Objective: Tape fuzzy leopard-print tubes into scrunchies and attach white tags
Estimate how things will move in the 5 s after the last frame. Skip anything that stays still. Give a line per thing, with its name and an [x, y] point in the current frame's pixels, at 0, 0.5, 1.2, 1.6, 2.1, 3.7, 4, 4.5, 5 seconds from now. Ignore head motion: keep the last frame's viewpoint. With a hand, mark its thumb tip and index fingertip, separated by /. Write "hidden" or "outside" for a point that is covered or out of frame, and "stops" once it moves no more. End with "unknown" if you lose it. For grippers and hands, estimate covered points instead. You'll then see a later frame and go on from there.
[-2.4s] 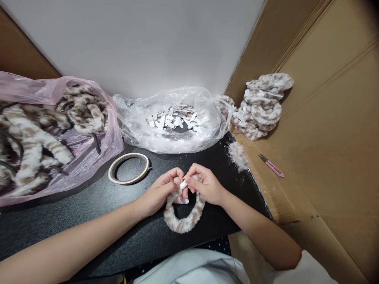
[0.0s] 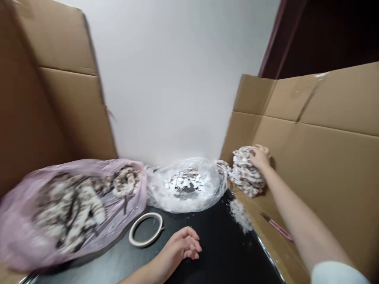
fuzzy leopard-print tube: hidden hidden [137, 168] [166, 182] [160, 175] [155, 177] [162, 210] [167, 223] [168, 224]
left hand: [195, 242]/[197, 241] [119, 196]/[115, 196] [139, 153]/[138, 159] [169, 172]/[168, 175] [153, 173]/[149, 180] unknown
right hand: [251, 154]/[248, 153] [226, 190]/[223, 189] [185, 204]/[184, 201] [166, 194]/[169, 185] [167, 194]/[168, 180] [192, 183]/[196, 191] [194, 200]/[193, 204] [165, 197]/[164, 211] [166, 198]/[164, 203]

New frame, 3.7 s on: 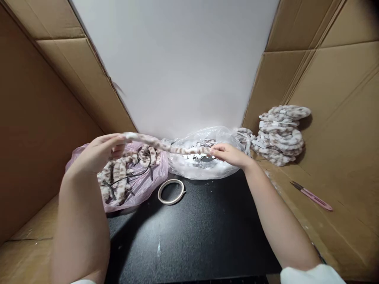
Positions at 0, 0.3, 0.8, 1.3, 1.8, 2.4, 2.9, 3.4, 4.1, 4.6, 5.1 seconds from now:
fuzzy leopard-print tube: [168, 148] [177, 178] [183, 189] [186, 190] [186, 194] [186, 197] [185, 198] [182, 205] [182, 205] [183, 205] [180, 205]
right hand: [207, 153]/[212, 160] [210, 169]/[209, 173] [179, 166]/[180, 179] [182, 167]/[180, 172] [184, 164]/[181, 163] [184, 162]/[181, 167] [185, 160]/[180, 157] [184, 163]/[179, 163] [186, 160]/[182, 159] [188, 160]/[186, 158] [186, 159]/[182, 161]

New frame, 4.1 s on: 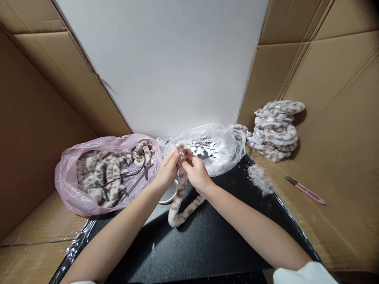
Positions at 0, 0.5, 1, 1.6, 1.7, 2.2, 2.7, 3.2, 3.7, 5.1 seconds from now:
fuzzy leopard-print tube: [176, 205] [176, 205] [174, 204] [174, 206] [174, 206] [171, 206] [174, 207] [175, 207] [177, 207] [168, 215]
right hand: [179, 159]/[175, 158] [181, 159]/[179, 157] [180, 158]/[175, 160] [181, 158]/[178, 164] [182, 157]/[176, 161] [177, 162]/[177, 169] [180, 161]/[181, 169] [181, 162]/[178, 167] [180, 160]/[179, 163] [188, 149]/[188, 152]

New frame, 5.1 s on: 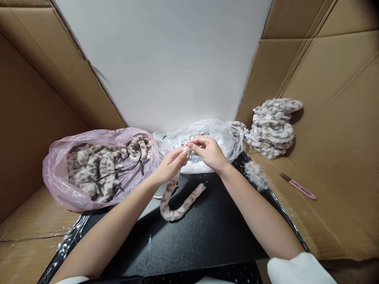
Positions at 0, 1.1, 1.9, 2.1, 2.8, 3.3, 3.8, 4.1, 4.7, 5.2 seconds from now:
left hand: [189, 151]/[186, 161] [192, 155]/[189, 165] [192, 157]/[189, 166] [191, 156]/[189, 165] [192, 157]/[189, 164] [194, 159]/[191, 167] stops
right hand: [186, 144]/[186, 147] [194, 153]/[195, 158] [199, 152]/[198, 157] [206, 150]/[204, 155] [253, 157]/[253, 156] [198, 156]/[196, 156] [196, 153]/[196, 156] [197, 151]/[197, 154] [198, 158]/[197, 156] [240, 156]/[240, 157]

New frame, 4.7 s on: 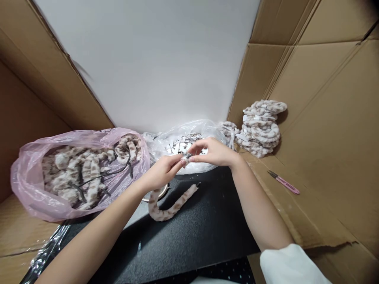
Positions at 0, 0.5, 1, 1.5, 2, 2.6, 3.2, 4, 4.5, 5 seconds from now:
fuzzy leopard-print tube: [155, 213] [155, 213] [155, 213] [157, 211] [174, 184] [138, 161] [129, 159] [129, 164] [130, 164] [138, 171]
left hand: [187, 161]/[183, 171] [185, 160]/[183, 168] [185, 159]/[182, 167] [175, 146]/[172, 157] [142, 127]/[142, 138] [81, 120]/[78, 123] [64, 130]/[71, 131] [101, 116]/[105, 127] [109, 115]/[114, 129] unknown
right hand: [189, 159]/[189, 157] [231, 155]/[231, 157] [242, 156]/[242, 157] [192, 157]/[191, 148] [159, 164]/[167, 171] [169, 172]/[174, 181] [183, 169]/[187, 176] [195, 162]/[195, 162] [195, 178]/[194, 180] [197, 176]/[192, 175]

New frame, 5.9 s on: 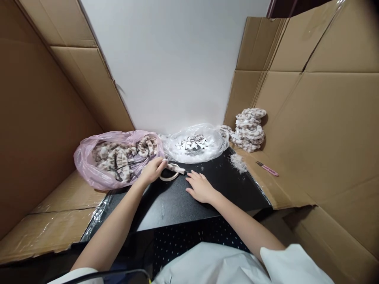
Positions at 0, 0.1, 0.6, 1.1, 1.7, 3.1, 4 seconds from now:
fuzzy leopard-print tube: [166, 165] [163, 168] [159, 170] [145, 160] [146, 159] [155, 168] [160, 173]
roll of white tape: [169, 172] [169, 172] [169, 170] [154, 156] [154, 160] [162, 164] [167, 174]
left hand: [169, 162]/[168, 168] [172, 172]/[169, 172] [170, 179]/[173, 174] [151, 160]/[150, 162] [150, 162]/[149, 163] [161, 172]/[159, 173] [172, 181]/[170, 182]
right hand: [187, 190]/[184, 180] [185, 188]/[182, 178] [186, 185]/[182, 181] [163, 193]/[164, 176] [213, 175]/[215, 164] [214, 181]/[210, 168] [218, 168]/[216, 157]

